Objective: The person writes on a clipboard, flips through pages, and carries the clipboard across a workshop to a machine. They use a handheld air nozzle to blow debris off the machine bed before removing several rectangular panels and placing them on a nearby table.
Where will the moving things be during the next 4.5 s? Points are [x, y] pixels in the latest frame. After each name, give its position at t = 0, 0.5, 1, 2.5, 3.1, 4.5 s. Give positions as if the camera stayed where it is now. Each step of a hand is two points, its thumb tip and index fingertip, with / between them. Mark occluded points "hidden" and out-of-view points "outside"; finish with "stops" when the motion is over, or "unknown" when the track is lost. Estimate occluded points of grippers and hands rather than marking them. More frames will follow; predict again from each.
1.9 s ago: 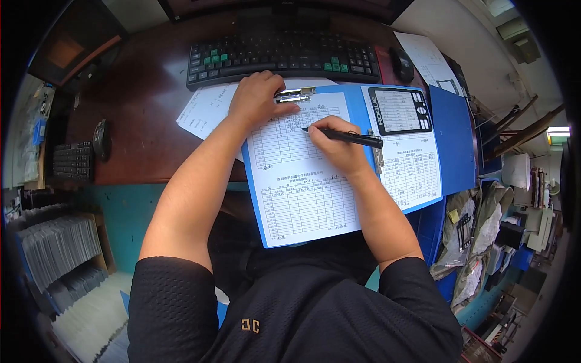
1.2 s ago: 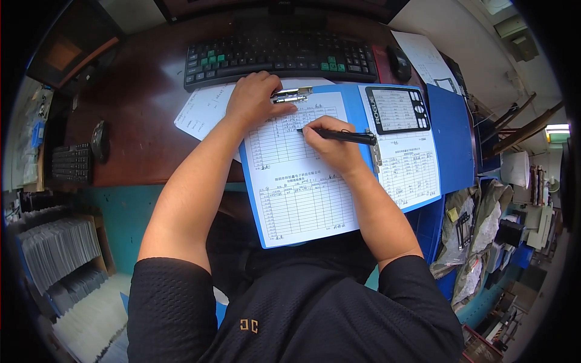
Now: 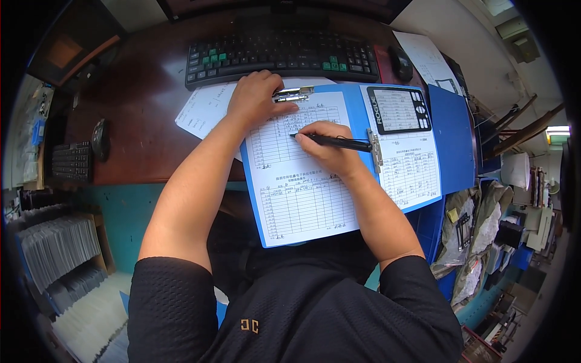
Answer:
black pen: [334, 141] [336, 139] [344, 137] [353, 131] [353, 132] [375, 141]
right hand: [299, 137]/[300, 132] [302, 136]/[303, 134] [308, 133]/[308, 132] [319, 129]/[320, 130] [319, 128]/[320, 128] [340, 133]/[340, 132]

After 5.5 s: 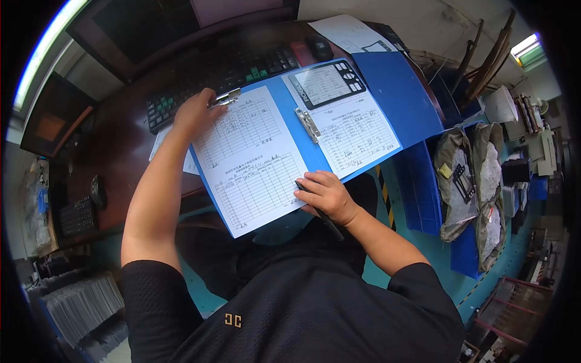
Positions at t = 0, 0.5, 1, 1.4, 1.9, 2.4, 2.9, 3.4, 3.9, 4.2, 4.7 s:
black pen: [321, 213] [314, 204] [316, 139] [322, 165] [342, 116] [262, 127] [252, 131] [254, 133] [252, 133] [247, 129] [246, 136]
white printed form sheets: [250, 157] [247, 161] [234, 129] [246, 170] [237, 78] [230, 80] [213, 95] [213, 103] [218, 97] stops
left hand: [223, 108]/[212, 97] [209, 143]/[203, 127] [189, 162]/[190, 144] [214, 198]/[214, 174] [196, 118]/[197, 112] [197, 127]/[196, 121] [198, 139]/[198, 132] [201, 139]/[198, 135] [205, 133]/[203, 131] stops
right hand: [305, 206]/[298, 192] [303, 203]/[305, 193] [283, 122]/[290, 115] [294, 166]/[302, 159] [315, 84]/[324, 70] [231, 135]/[222, 136] [224, 135]/[223, 140] [226, 139]/[227, 138] [224, 144]/[225, 137] [220, 139]/[223, 137] [221, 145]/[225, 140]

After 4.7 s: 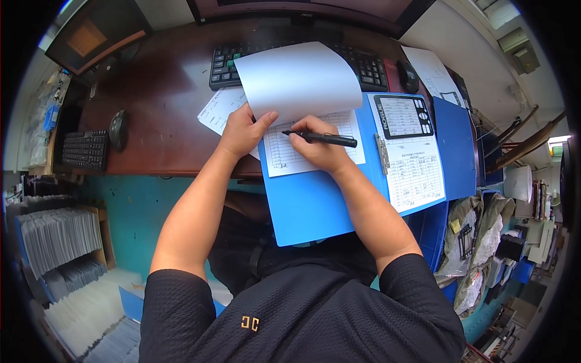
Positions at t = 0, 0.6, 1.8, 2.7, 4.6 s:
black pen: [321, 137] [318, 140] [318, 138] [315, 136] [333, 136]
right hand: [291, 136]/[295, 131] [290, 139]/[293, 137] [290, 138]/[293, 137] [289, 137]/[292, 135] [306, 134]/[307, 134]

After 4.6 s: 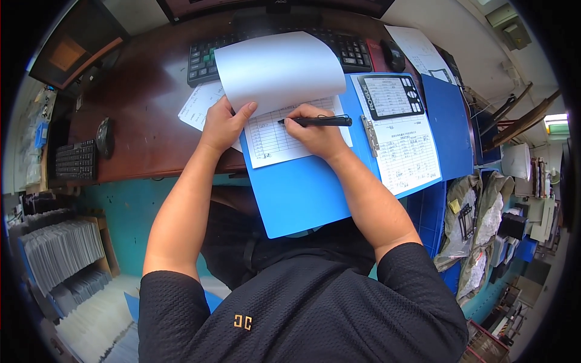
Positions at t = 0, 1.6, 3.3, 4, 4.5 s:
black pen: [317, 121] [319, 121] [332, 119] [351, 117] [344, 119]
right hand: [288, 121]/[290, 121] [292, 122]/[293, 120] [303, 119]/[305, 120] [317, 116]/[318, 116] [316, 117]/[317, 116]

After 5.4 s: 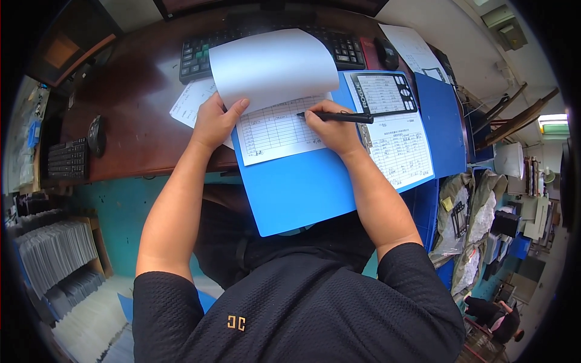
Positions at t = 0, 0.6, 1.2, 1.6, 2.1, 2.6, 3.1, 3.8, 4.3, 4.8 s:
black pen: [337, 116] [350, 116] [348, 136] [375, 165] [374, 192] [374, 196] [369, 205] [358, 205] [366, 210] [447, 257]
blue clipboard folder: [351, 143] [351, 143] [351, 143] [351, 143] [351, 143] [351, 143] [350, 147] [353, 148] [350, 147] [423, 148]
white printed form sheets: [274, 69] [277, 69] [277, 68] [275, 73] [271, 93] [284, 133] [292, 151] [293, 151] [293, 151] hidden
left hand: [247, 100]/[240, 97] [249, 100]/[243, 97] [248, 100]/[241, 98] [226, 93]/[236, 99] [217, 123]/[219, 112] [248, 164]/[247, 155] [282, 236]/[284, 211] [280, 226]/[283, 208] [243, 191]/[232, 188] [390, 252]/[406, 211]
right hand: [308, 114]/[309, 112] [317, 107]/[318, 108] [314, 127]/[318, 121] [363, 142]/[359, 134] [364, 170]/[361, 164] [361, 175]/[360, 170] [360, 187]/[367, 179] [349, 192]/[358, 179] [363, 196]/[368, 186] [447, 229]/[466, 227]

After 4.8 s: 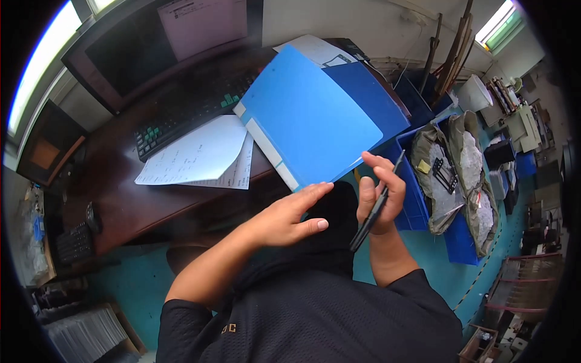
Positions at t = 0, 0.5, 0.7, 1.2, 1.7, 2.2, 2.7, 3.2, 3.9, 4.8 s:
black pen: [379, 202] [339, 186] [356, 187] [372, 183] [324, 221] [294, 205] [272, 205] [275, 202] [274, 197] [236, 188]
blue clipboard folder: [304, 127] [302, 135] [302, 130] [310, 128] [290, 137] [267, 159] [265, 155] [264, 144] [260, 142] [256, 142]
white printed form sheets: hidden hidden hidden hidden [338, 125] [221, 175] [222, 175] [218, 165] stops
left hand: [325, 223]/[328, 184] [308, 207]/[304, 191] [314, 192]/[319, 168] [306, 192]/[315, 170] [281, 205]/[279, 182] [278, 212]/[279, 202] [195, 219]/[213, 209] [206, 204]/[206, 191] [198, 205]/[189, 208] [200, 178]/[192, 162]
right hand: [366, 178]/[378, 166] [325, 173]/[330, 162] [348, 165]/[353, 156] [363, 163]/[372, 154] [299, 200]/[303, 178] [273, 195]/[272, 178] [256, 204]/[251, 187] [268, 209]/[259, 193] [255, 209]/[252, 181] [213, 196]/[216, 192]

